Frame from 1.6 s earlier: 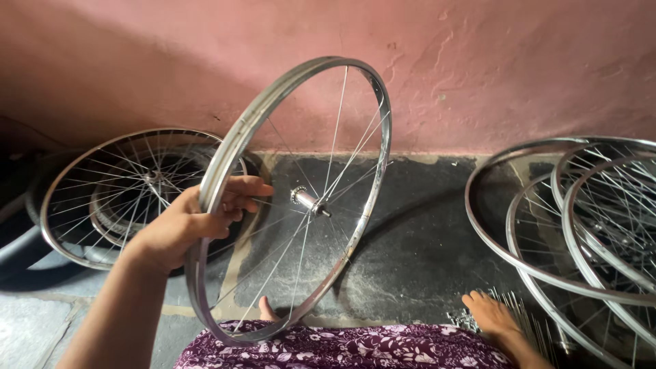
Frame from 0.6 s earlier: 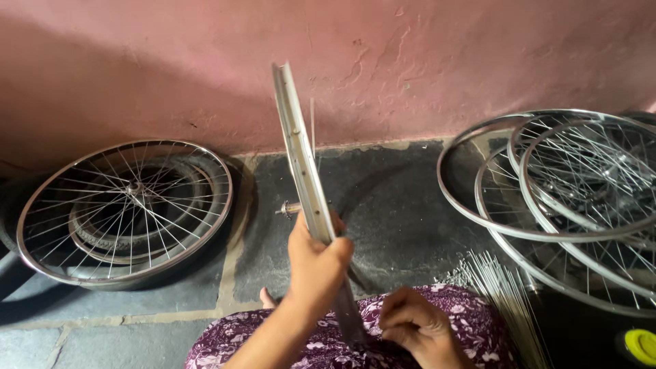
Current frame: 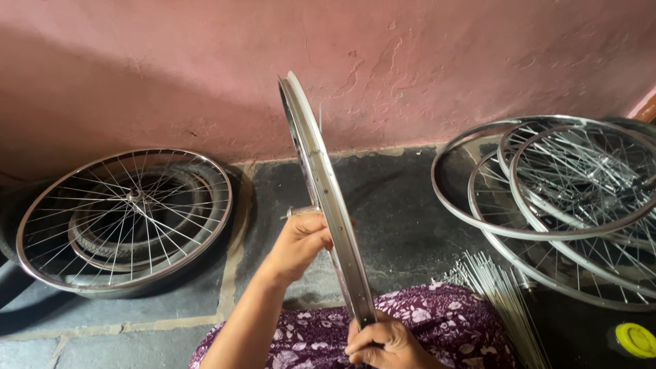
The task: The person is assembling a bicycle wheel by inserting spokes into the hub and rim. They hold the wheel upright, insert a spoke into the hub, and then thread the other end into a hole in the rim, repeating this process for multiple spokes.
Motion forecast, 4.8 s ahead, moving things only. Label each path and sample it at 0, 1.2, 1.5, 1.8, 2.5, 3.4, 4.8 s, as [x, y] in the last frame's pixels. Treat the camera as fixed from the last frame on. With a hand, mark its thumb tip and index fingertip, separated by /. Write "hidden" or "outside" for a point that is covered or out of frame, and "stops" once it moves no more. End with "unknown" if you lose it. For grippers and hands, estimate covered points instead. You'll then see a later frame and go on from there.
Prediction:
partly laced silver bicycle wheel: [326, 210] [334, 217] [353, 217] [366, 214] [362, 211] [341, 212] [334, 211]
left hand: [338, 231]/[350, 223] [363, 231]/[369, 231] [383, 231]/[387, 228] [396, 227]/[400, 223] [384, 229]/[395, 217] [362, 224]/[371, 214] [359, 229]/[367, 226]
right hand: [347, 360]/[349, 355] [395, 244]/[393, 230] [403, 236]/[401, 228] [413, 232]/[415, 223] [405, 237]/[398, 224] [380, 246]/[376, 221] [382, 293]/[389, 265]

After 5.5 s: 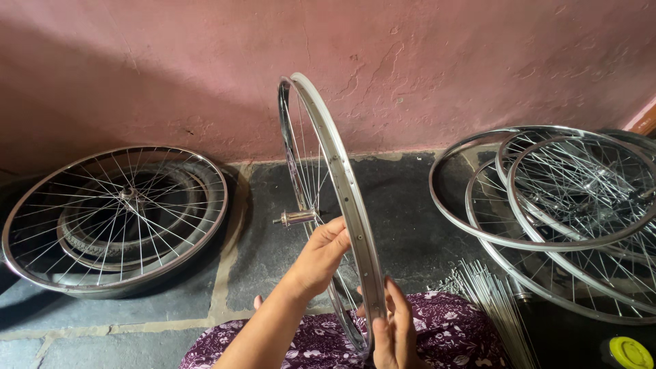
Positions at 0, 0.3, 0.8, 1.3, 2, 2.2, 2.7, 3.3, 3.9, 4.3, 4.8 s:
partly laced silver bicycle wheel: [324, 214] [324, 215] [325, 213] [326, 212] [333, 207] [337, 205] [339, 190] [342, 186] [339, 187] stops
left hand: [356, 234]/[366, 236] [355, 239]/[363, 234] [360, 235]/[370, 231] [361, 235]/[373, 235] [298, 331]/[296, 317] [321, 340]/[326, 328] [249, 264]/[246, 267] [284, 313]/[277, 309] [224, 304]/[222, 302] [215, 283]/[209, 284] [265, 303]/[258, 303]
right hand: [381, 318]/[387, 279] [357, 321]/[386, 277] [360, 317]/[386, 277] [359, 316]/[385, 278] [371, 287]/[395, 245] [373, 277]/[399, 236] [369, 247]/[394, 209] [375, 246]/[396, 209] [371, 248]/[393, 211] [366, 252]/[388, 215] [369, 257]/[392, 221]

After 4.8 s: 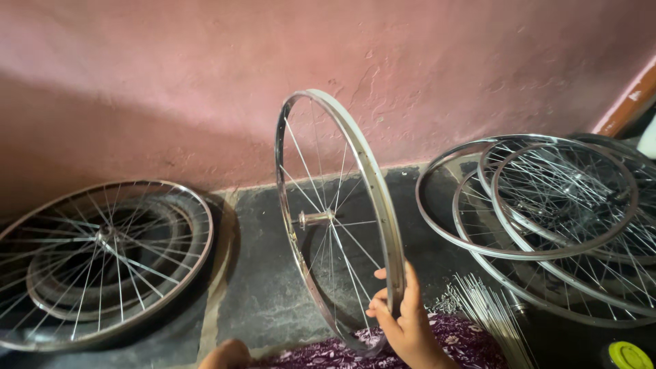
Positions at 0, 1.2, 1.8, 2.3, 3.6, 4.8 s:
partly laced silver bicycle wheel: [333, 218] [345, 219] [347, 219] [346, 218] [273, 256] [318, 236]
left hand: [260, 354]/[252, 354] [231, 307]/[229, 312] [289, 339]/[287, 340] [297, 343]/[294, 337] [235, 343]/[207, 263] [258, 285]/[258, 206]
right hand: [378, 301]/[400, 256] [392, 302]/[415, 256] [396, 304]/[421, 260] [390, 308]/[417, 265] outside [342, 220]/[346, 196]

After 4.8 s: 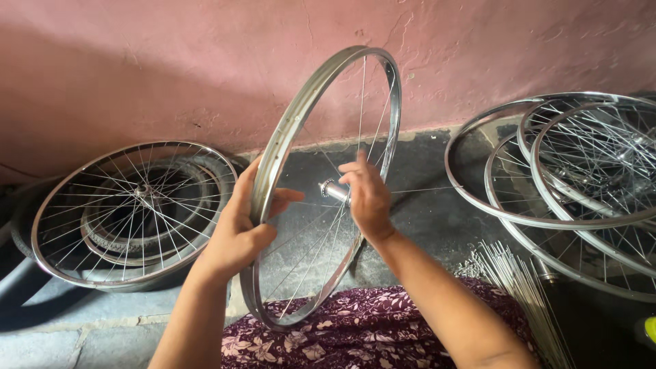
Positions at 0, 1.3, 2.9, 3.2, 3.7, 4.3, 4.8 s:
partly laced silver bicycle wheel: [328, 190] [322, 189] [293, 203] [298, 188] [302, 179] [302, 177] [321, 185]
left hand: [266, 233]/[266, 156] [275, 285]/[269, 250] [262, 301]/[263, 267] [265, 270]/[266, 223] [266, 254]/[266, 204] [277, 238]/[275, 222] [344, 226]/[337, 213]
right hand: [354, 176]/[358, 149] [328, 190]/[324, 187] [501, 366]/outside [455, 233]/[453, 233] [452, 262]/[440, 255] [463, 239]/[459, 231] [332, 316]/[331, 302]

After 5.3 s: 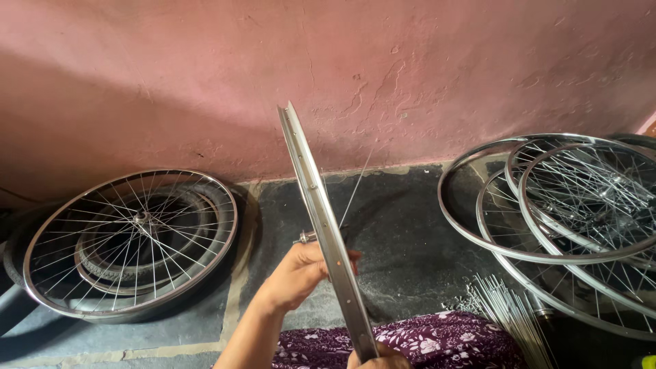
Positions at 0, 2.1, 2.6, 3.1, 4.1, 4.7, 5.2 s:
left hand: [337, 264]/[351, 264] [356, 270]/[363, 270] [357, 270]/[364, 269] [357, 264]/[362, 260] [354, 257]/[363, 257] [345, 260]/[359, 260] [346, 260]/[360, 262]

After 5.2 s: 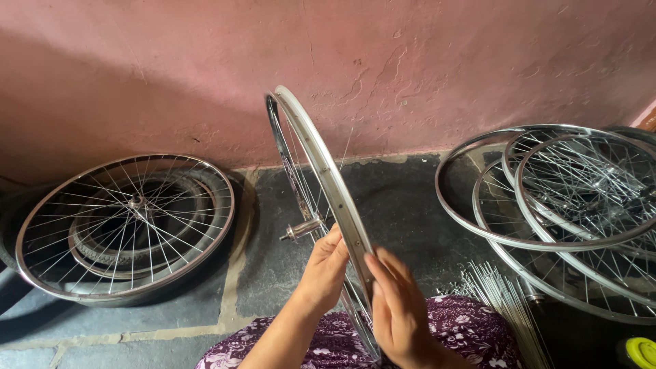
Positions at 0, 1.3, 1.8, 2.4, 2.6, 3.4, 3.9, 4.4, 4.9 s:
partly laced silver bicycle wheel: [324, 223] [329, 221] [330, 222] [334, 219] [330, 217] [311, 201] [318, 196] [307, 205] [306, 213]
left hand: [350, 239]/[364, 241] [351, 246]/[363, 241] [359, 256]/[363, 260] [358, 244]/[369, 246] [328, 249]/[340, 226] [229, 249]/[244, 210] [253, 232]/[268, 196] [271, 273]/[272, 241] [280, 289]/[277, 263]
right hand: [378, 287]/[375, 260] [387, 313]/[383, 286] [388, 321]/[384, 298] [390, 319]/[389, 293] [366, 319]/[369, 285] [333, 261]/[322, 246] [306, 262]/[300, 259] [309, 214]/[299, 198] [295, 213]/[287, 201]

